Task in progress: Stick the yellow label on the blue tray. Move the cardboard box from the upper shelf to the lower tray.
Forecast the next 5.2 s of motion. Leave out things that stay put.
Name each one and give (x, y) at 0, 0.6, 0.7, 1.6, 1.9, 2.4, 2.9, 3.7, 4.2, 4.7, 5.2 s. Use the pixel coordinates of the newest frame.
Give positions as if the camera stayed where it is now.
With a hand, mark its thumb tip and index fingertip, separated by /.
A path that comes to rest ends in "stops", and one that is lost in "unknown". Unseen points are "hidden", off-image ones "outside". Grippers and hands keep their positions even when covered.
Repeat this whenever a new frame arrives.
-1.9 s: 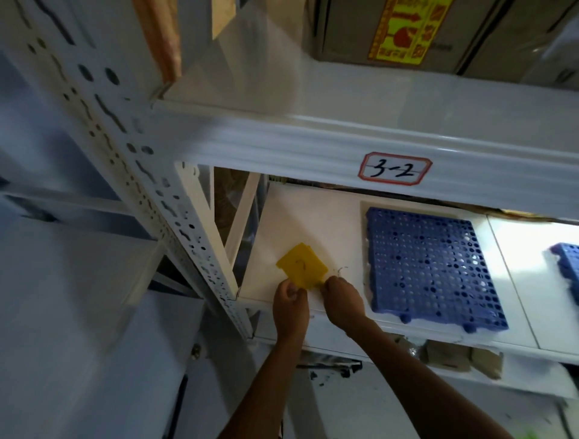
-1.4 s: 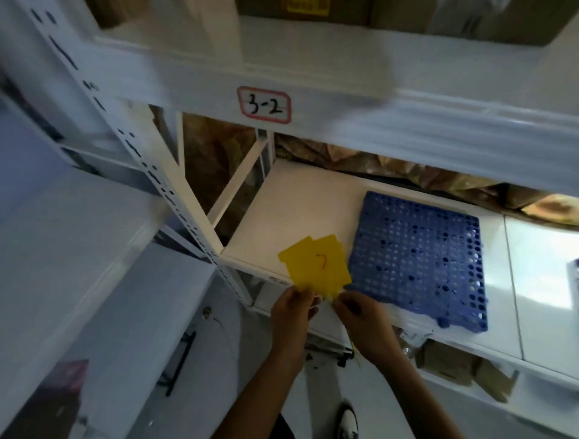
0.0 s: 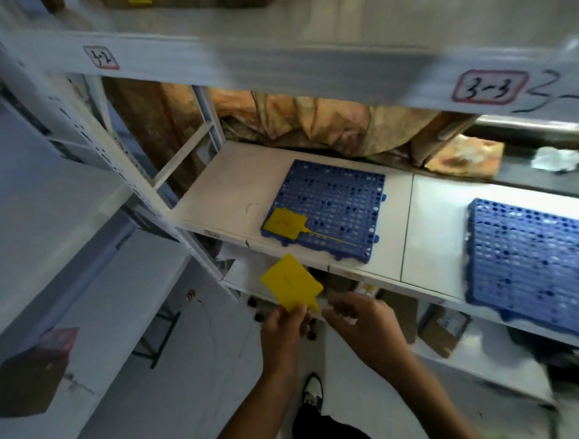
yellow label tag: (291, 282) (518, 371) (540, 360) (500, 292) (504, 292) stops
pair of small cardboard boxes: hidden hidden hidden hidden outside outside outside outside outside (274, 235) (297, 179)
left hand: (303, 308)/(305, 310) (553, 414)/(548, 409) outside/(572, 391) (538, 331)/(556, 336) (530, 352)/(542, 350) outside unknown
right hand: (325, 312)/(327, 308) (568, 429)/(572, 429) outside (549, 314)/(548, 305) (547, 327)/(547, 307) outside unknown

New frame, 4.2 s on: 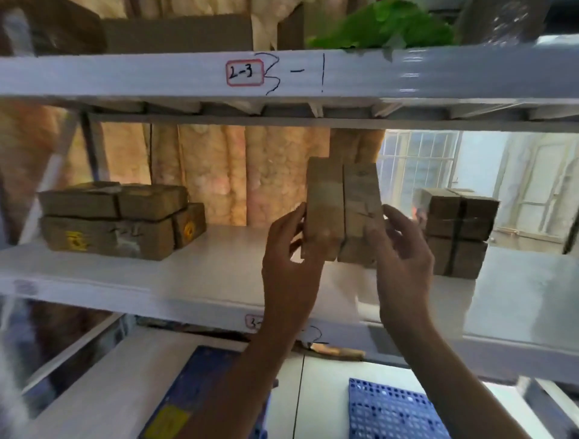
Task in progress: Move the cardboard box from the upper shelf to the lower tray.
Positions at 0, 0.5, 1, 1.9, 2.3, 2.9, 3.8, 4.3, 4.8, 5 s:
pair of small cardboard boxes: (342, 210) outside (186, 369) (196, 356) stops
pair of small cardboard boxes: (457, 214) (457, 214) (457, 214) (457, 214) (457, 214) (457, 214) (463, 204) (283, 429) (209, 411) (218, 392)
left hand: (322, 231)/(308, 205) outside (162, 378)/(160, 371) (160, 375)/(170, 369) (198, 349)/(223, 355) (416, 206)/(432, 227) (443, 200)/(434, 200) outside (168, 438)/(168, 423) (190, 406)/(193, 397)
right hand: (374, 223)/(384, 204) outside (190, 379)/(199, 370) (202, 380)/(208, 384) (203, 362)/(205, 355) (436, 227)/(406, 236) (503, 214)/(513, 215) outside outside/(229, 425) (224, 411)/(234, 394)

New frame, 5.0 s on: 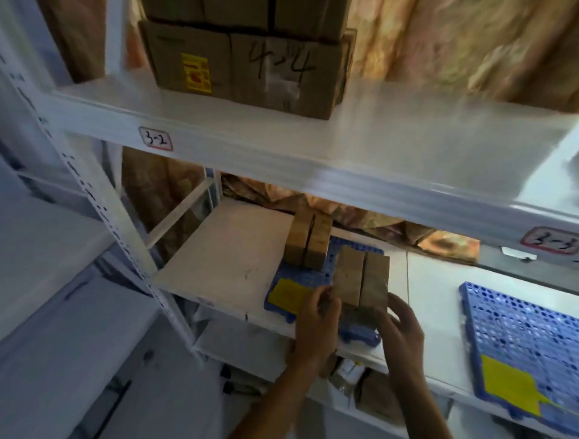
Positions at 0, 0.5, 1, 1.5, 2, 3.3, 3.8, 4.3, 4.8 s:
pair of small cardboard boxes: (360, 285) (354, 257) (348, 250) stops
small cardboard box with handwriting: outside outside outside outside outside outside outside outside (338, 334)
small cardboard box: outside outside outside outside outside outside outside outside (374, 357)
left hand: (337, 296)/(338, 288) (344, 284)/(333, 267) (335, 285)/(333, 275) (474, 291)/(462, 293) unknown
right hand: (376, 307)/(384, 292) (368, 268)/(375, 261) (375, 273)/(374, 268) (499, 310)/(490, 297) outside outside outside outside (360, 369)/(383, 351)

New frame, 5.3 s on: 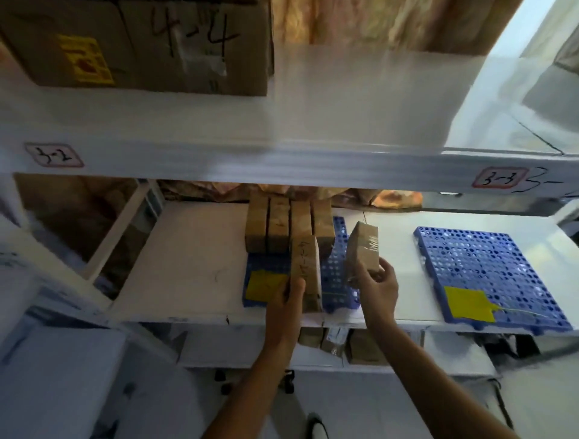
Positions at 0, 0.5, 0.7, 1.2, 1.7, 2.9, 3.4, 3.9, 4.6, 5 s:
small cardboard box with handwriting: (306, 272) (301, 270) (305, 271) (324, 263) (324, 255) (324, 261) stops
small cardboard box: (364, 253) (346, 226) stops
left hand: (301, 278)/(310, 277) (296, 279)/(302, 275) (298, 276)/(304, 276) (304, 259)/(290, 250) (291, 251)/(288, 240) (254, 217)/(244, 208) (396, 230)/(389, 218) outside outside outside
right hand: (357, 259)/(374, 254) (341, 228)/(352, 224) (358, 230)/(363, 222) (344, 260)/(348, 254) (341, 255)/(349, 250) (381, 236)/(382, 233) (510, 234)/(489, 229) outside outside outside

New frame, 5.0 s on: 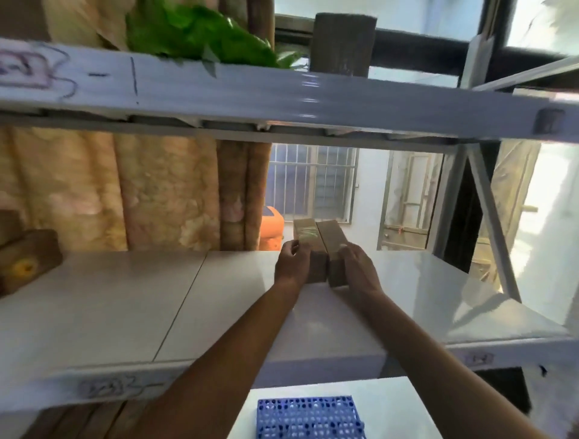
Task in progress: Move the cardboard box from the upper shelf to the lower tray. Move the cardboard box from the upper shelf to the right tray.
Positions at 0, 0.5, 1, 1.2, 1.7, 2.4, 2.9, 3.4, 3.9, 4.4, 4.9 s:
small cardboard box: (310, 251) (216, 316) outside outside outside outside outside outside hidden hidden hidden
small cardboard box: (336, 253) (267, 311) outside outside (99, 421) (97, 420) (64, 427) (57, 421) stops
left hand: (306, 240)/(306, 242) (203, 355)/(193, 330) outside outside outside outside outside outside outside outside outside
right hand: (343, 244)/(337, 248) (266, 348)/(277, 309) outside outside (79, 436)/(99, 415) (100, 399)/(92, 400) (64, 413)/(64, 428) (63, 414)/outside outside outside outside

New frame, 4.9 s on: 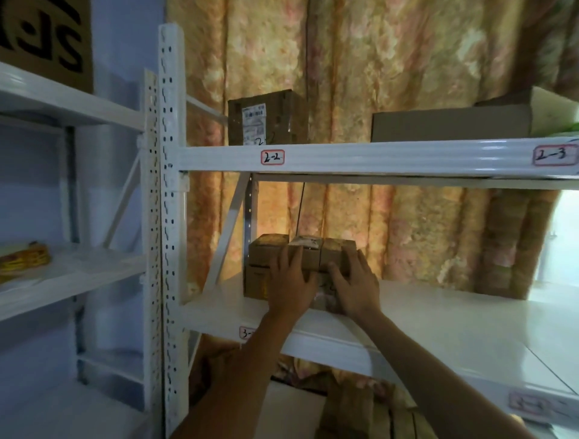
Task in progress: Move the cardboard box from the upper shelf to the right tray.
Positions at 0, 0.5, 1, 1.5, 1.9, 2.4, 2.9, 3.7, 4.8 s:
pair of cardboard boxes with shipping labels: (321, 253) (329, 242) (325, 241) (382, 294) outside outside outside outside outside
left hand: (314, 270)/(301, 246) (315, 254)/(303, 257) (312, 259)/(283, 240) (373, 318)/(327, 286) outside outside outside outside outside
right hand: (332, 263)/(344, 244) (353, 256)/(365, 254) (351, 256)/(364, 248) (448, 329)/(458, 297) outside outside outside outside outside

